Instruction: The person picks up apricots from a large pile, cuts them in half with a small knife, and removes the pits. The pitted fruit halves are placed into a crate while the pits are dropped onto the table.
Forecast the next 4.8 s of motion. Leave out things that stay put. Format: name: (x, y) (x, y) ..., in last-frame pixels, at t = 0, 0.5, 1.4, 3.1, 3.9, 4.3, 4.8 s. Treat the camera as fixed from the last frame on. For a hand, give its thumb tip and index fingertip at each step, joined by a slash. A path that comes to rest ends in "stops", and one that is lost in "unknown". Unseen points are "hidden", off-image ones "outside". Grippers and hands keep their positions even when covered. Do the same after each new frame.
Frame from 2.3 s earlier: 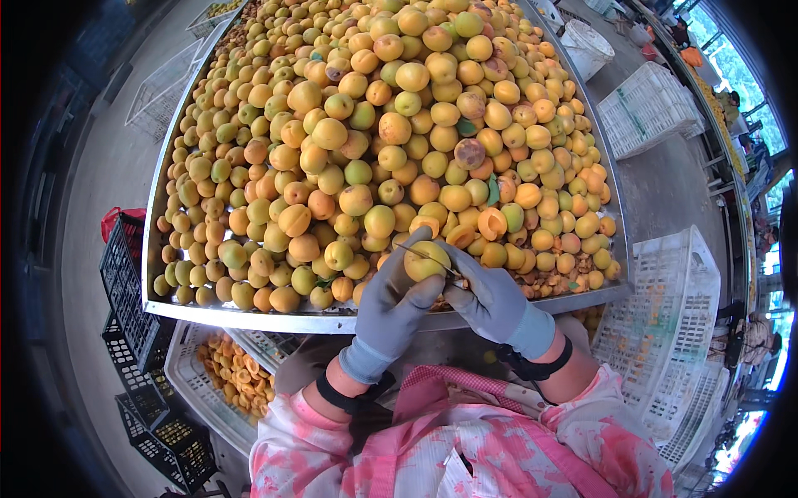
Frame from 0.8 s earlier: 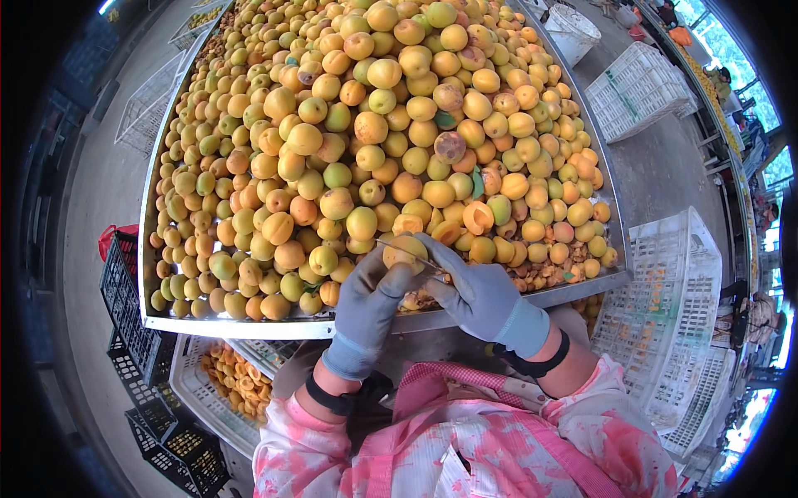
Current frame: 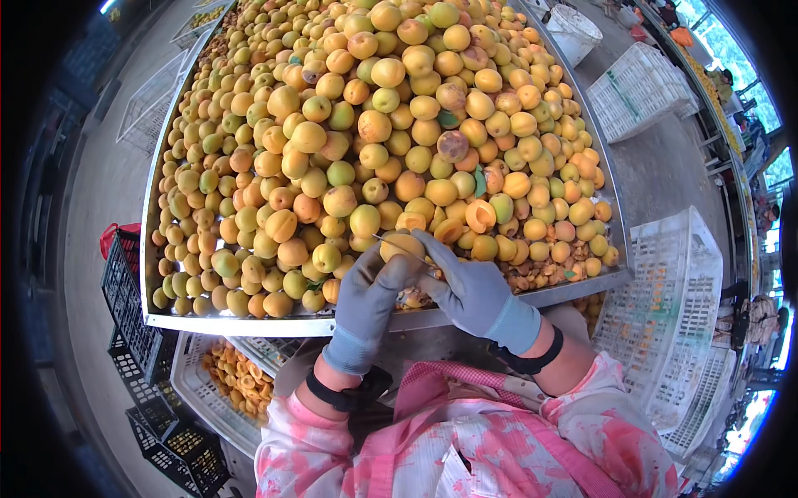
small curved knife with red handle: (421, 260) (426, 261) (427, 298) (565, 242) (520, 209) (457, 237) (377, 296)
yellow-orange apricot: (401, 251) (396, 252) (398, 287) (432, 291) stops
left hand: (409, 265)/(399, 235) (413, 258)/(395, 225) (424, 297)/(422, 266) (409, 288)/(459, 268) (417, 259)/(456, 267) (436, 291)/(442, 270) (441, 288)/(438, 262)
right hand: (421, 284)/(424, 224) (413, 284)/(419, 220) (409, 319)/(380, 264) (519, 228)/(488, 227) (497, 197)/(466, 231) (403, 251)/(413, 261) (346, 302)/(382, 296)

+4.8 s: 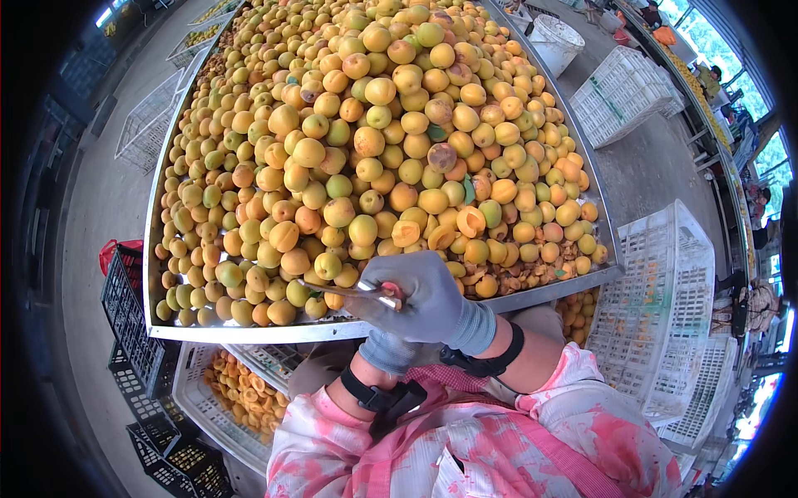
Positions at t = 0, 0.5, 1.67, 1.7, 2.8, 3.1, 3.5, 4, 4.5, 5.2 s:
small curved knife with red handle: (378, 294) (522, 214) (488, 233) (498, 225) (514, 240) (498, 229) (490, 211) (456, 228) (485, 204) (490, 196)
yellow-orange apricot: (424, 296) (427, 292) (395, 256) (392, 253) (427, 275) (427, 284) (428, 282) (434, 288) (441, 293) (444, 293)
left hand: (437, 289)/(433, 264) (424, 270)/(443, 266) (376, 238)/(413, 231) (364, 233)/(405, 225) (453, 280)/(444, 256) (451, 286)/(447, 267) (451, 285)/(454, 271) (429, 300)/(428, 261) (453, 297)/(461, 283) (455, 304)/(447, 254)
right hand: (349, 300)/(382, 295) (505, 192)/(471, 230) (438, 224)/(436, 236) (453, 212)/(448, 226) (469, 229)/(453, 238) (452, 236)/(451, 234) (457, 208)/(449, 238) (420, 242)/(425, 246) (472, 196)/(460, 238) (494, 171)/(477, 210)

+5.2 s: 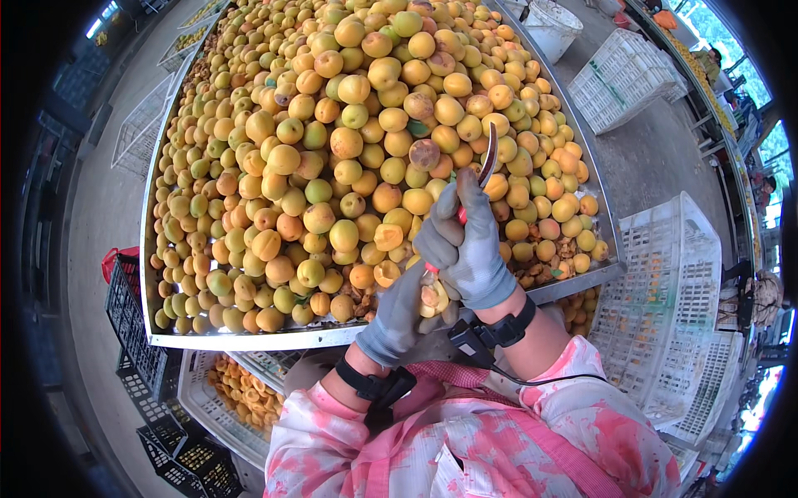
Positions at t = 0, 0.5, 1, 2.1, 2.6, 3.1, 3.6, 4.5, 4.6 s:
small curved knife with red handle: (471, 199) (492, 197) (429, 249) (412, 291) (492, 211) (502, 207) (519, 200) (441, 229) (437, 238)
yellow-orange apricot: (431, 298) (416, 261) (403, 270) (377, 266) (408, 290) stops
yellow-green apricot: (344, 235) (344, 235) (344, 235) (344, 235) (344, 235) (344, 235) (344, 235) (362, 245) (365, 247)
left hand: (442, 309)/(433, 258) (430, 270)/(425, 234) (429, 292)/(403, 233) (354, 255)/(372, 240) (381, 253)/(394, 243) (363, 244)/(375, 235) (375, 253)/(362, 230) (376, 257)/(351, 223) (377, 253)/(346, 215)
right hand: (475, 172)/(457, 215) (469, 178)/(457, 193) (409, 251)/(405, 246) (396, 290)/(391, 290) (476, 212)/(476, 194) (487, 206)/(492, 188) (502, 194)/(505, 169) (444, 214)/(415, 209) (432, 226)/(410, 220)

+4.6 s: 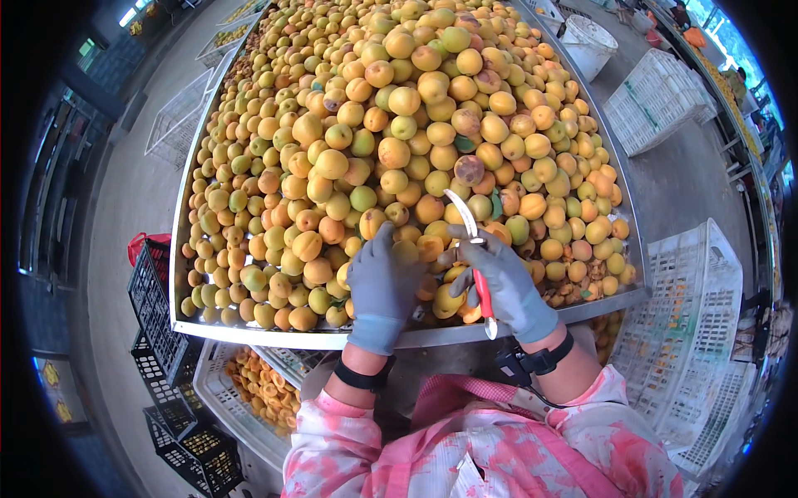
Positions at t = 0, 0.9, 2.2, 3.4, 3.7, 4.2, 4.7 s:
small curved knife with red handle: (476, 251) (460, 261) (453, 273) (455, 284) (447, 274) (447, 276) (441, 275)
yellow-green apricot: (404, 255) (429, 266) (415, 267) (428, 276) (425, 268) (422, 268) (418, 269)
left hand: (415, 262)/(388, 223) (439, 286)/(433, 238) (405, 276)/(427, 247) (432, 287)/(440, 261) (424, 277)/(433, 257) (429, 277)/(434, 258) (418, 271)/(434, 258)
right hand: (473, 239)/(452, 232) (466, 258)/(446, 230) (461, 268)/(431, 245) (445, 298)/(443, 242) (439, 290)/(446, 229) (435, 289)/(441, 232) (430, 291)/(437, 237)

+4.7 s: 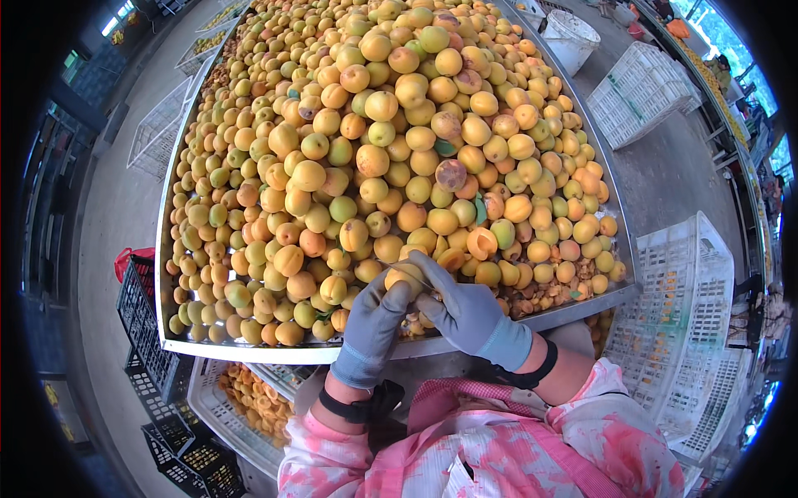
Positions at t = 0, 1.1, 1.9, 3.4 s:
small curved knife with red handle: (428, 285) (436, 286) (430, 297) (526, 266)
yellow-green apricot: (404, 280) (411, 279) (404, 290) (427, 297)
left hand: (404, 284)/(420, 267) (427, 294)/(419, 265) (426, 289)/(407, 256) (450, 305)/(444, 283)
right hand: (417, 302)/(422, 246) (427, 305)/(428, 247) (422, 315)/(416, 263) (496, 245)/(482, 245)

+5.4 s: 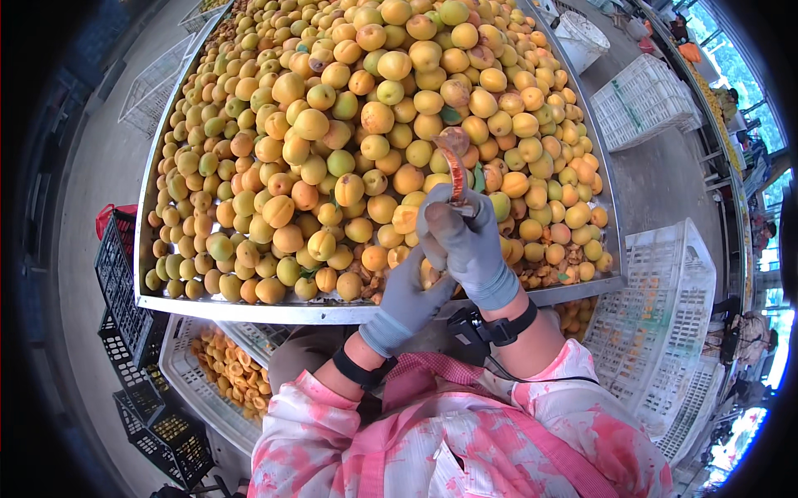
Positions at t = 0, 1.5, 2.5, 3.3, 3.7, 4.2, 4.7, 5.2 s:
small curved knife with red handle: (459, 199) (497, 226) (479, 211) (509, 210) (538, 192) (521, 206) (484, 214) (446, 227)
yellow-green apricot: (430, 273) (426, 269) (423, 273) (432, 280) (400, 241) (414, 243) (414, 243) hidden
left hand: (452, 276)/(440, 246) (454, 280)/(449, 258) (403, 255)/(428, 257) (443, 287)/(453, 267) (417, 243)/(409, 219) (370, 240)/(373, 215) (367, 263)/(367, 238) (373, 275)/(360, 250)
right hand: (429, 205)/(425, 219) (465, 212)/(453, 235) (435, 208)/(435, 223) (482, 209)/(473, 243) (536, 168)/(511, 197) (497, 193)/(485, 215) (457, 213)/(461, 224) (428, 232)/(434, 238)

